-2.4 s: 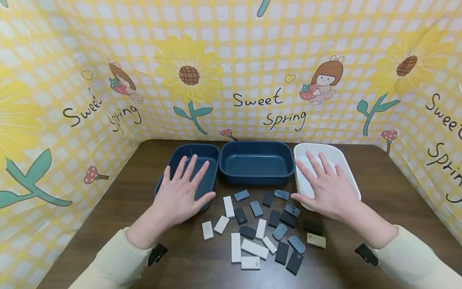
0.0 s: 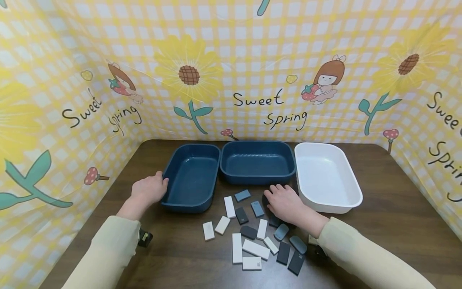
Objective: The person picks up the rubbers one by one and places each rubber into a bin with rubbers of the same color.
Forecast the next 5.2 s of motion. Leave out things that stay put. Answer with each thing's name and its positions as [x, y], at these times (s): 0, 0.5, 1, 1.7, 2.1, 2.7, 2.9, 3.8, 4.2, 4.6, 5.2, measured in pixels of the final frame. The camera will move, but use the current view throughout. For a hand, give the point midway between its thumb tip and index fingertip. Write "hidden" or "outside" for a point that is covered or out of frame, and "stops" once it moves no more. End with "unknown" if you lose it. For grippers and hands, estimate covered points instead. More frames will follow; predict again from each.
black rubber: [266, 200] [266, 200] [257, 198] [199, 175] [189, 176] [188, 181] [187, 179] hidden hidden hidden [188, 166]
right hand: [259, 200] [259, 200] [248, 198] [192, 176] [182, 176] [181, 182] [181, 179] [178, 179] [179, 183] [179, 180] [188, 170]

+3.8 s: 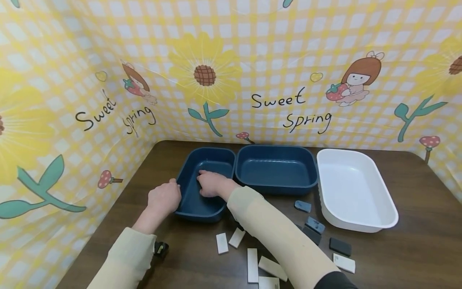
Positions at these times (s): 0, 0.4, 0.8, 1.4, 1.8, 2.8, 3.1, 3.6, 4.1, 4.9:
long white rubber: [245, 218] [245, 218] [245, 218] [245, 218] [245, 218] [245, 218] [245, 218] [245, 219] [246, 217] [259, 210]
right hand: [191, 183] [193, 187] [192, 184] [202, 175] [231, 170] [236, 217] [233, 217] [233, 218] [235, 216] [247, 209]

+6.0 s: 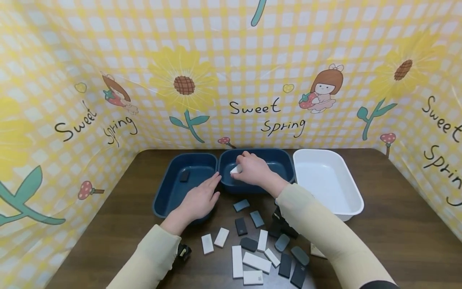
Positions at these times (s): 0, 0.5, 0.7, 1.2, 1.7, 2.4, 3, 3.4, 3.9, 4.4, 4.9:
long white rubber: [236, 170] [232, 179] [232, 182] hidden hidden [237, 184] stops
right hand: [227, 169] [226, 174] [225, 175] [226, 177] [226, 177] [231, 172] [236, 174] [234, 198] [229, 208] stops

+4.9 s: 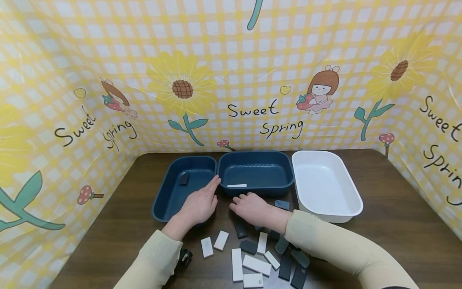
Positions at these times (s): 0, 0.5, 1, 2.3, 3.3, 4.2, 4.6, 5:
blue rectangular rubber: hidden hidden [259, 209] [309, 158] [301, 169] stops
left hand: [212, 186] [212, 186] [213, 186] [269, 187] [286, 196] [285, 196] [275, 189] [238, 191]
right hand: [229, 209] [231, 209] [251, 207] [299, 160] [294, 170] [293, 167] [290, 159] [281, 166]

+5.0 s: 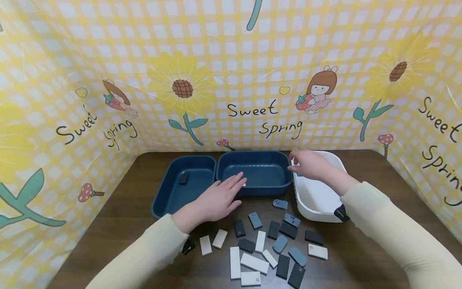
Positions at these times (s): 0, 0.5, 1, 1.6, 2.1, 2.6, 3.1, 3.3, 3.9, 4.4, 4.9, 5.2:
blue rectangular rubber: [255, 220] [255, 220] [254, 220] [254, 220] [268, 212] [291, 189] [308, 170] [312, 167] [315, 166] [312, 169] [312, 170] [315, 171]
left hand: [237, 190] [212, 199] unknown
right hand: [280, 166] [254, 200] [245, 220] [245, 221] [256, 212] [280, 191] [297, 172] [300, 168] [307, 168] [304, 171] [304, 169] [303, 165]

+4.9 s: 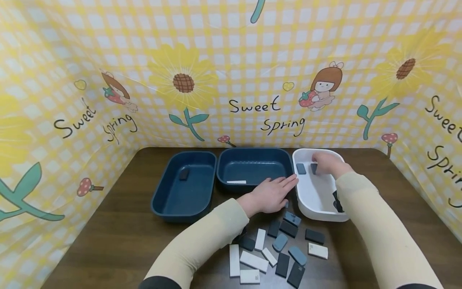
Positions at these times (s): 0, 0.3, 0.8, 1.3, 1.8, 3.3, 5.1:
blue rounded rubber: [281, 202] [281, 202] [281, 202] [281, 202] hidden [293, 188] hidden
left hand: [285, 189] [285, 189] [268, 180] [242, 186] [230, 188] [240, 187] [284, 192]
right hand: [306, 167] [304, 163] [293, 167] [269, 196] [269, 204] [282, 190] unknown

